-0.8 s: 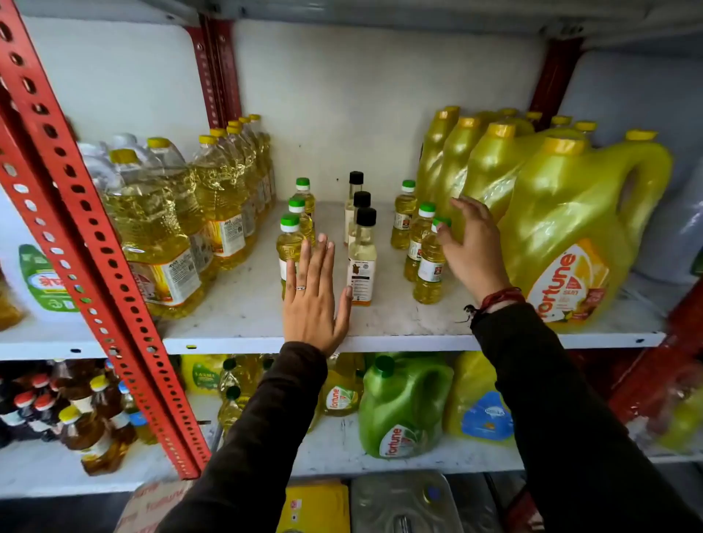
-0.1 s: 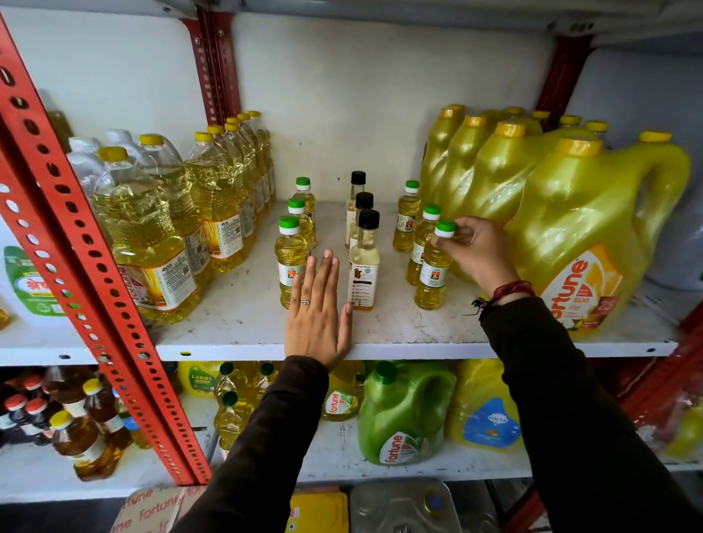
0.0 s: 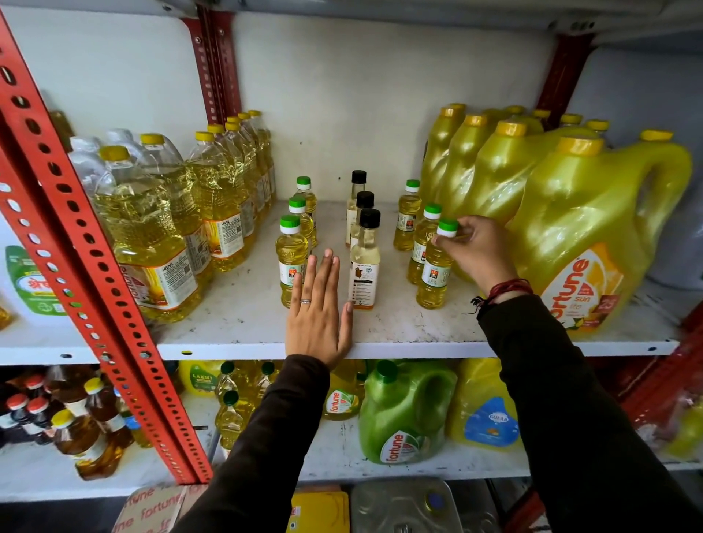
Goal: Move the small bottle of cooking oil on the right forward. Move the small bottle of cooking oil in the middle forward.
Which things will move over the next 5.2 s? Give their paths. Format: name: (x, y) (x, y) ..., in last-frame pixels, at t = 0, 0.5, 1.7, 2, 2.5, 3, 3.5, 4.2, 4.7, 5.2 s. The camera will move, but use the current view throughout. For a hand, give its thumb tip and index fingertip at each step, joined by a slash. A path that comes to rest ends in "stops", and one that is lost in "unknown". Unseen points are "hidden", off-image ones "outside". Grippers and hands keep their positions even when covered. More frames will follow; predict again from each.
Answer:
small green-capped oil bottle: (436, 269) (435, 269) (456, 293) (459, 296) (460, 296) (459, 286) stops
small black-capped oil bottle: (365, 264) (365, 264) (365, 264) (365, 264) (365, 264) (365, 264) (364, 265) (367, 269) (371, 285) (377, 289)
right hand: (429, 239)/(443, 228) (430, 243)/(437, 240) (451, 262)/(456, 254) (454, 265)/(458, 258) (454, 265)/(460, 255) (432, 191)/(449, 171) (357, 238)/(371, 213) (355, 248)/(364, 244) (361, 261)/(372, 257) (367, 266)/(377, 260)

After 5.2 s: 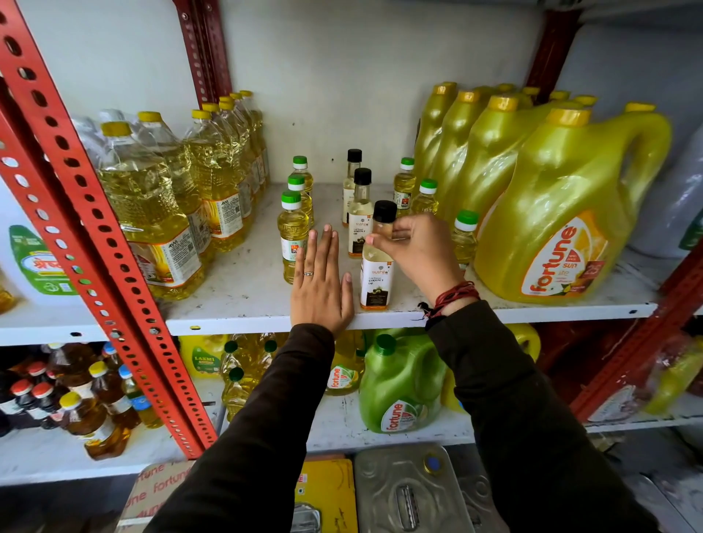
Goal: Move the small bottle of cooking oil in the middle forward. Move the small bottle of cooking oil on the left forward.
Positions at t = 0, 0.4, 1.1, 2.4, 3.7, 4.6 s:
small black-capped oil bottle: (378, 260) (377, 260) (377, 263) (381, 232) stops
small green-capped oil bottle: (292, 236) (292, 236) (292, 236) (291, 242) (295, 263) (294, 267)
left hand: (346, 270)/(328, 231) (346, 271)/(328, 232) (346, 271)/(327, 233) (273, 276)/(254, 234) stops
right hand: (368, 238)/(378, 233) (364, 239)/(381, 235) (366, 246)/(382, 237) (276, 212)/(290, 193) (287, 231)/(299, 221) (280, 237)/(296, 228)

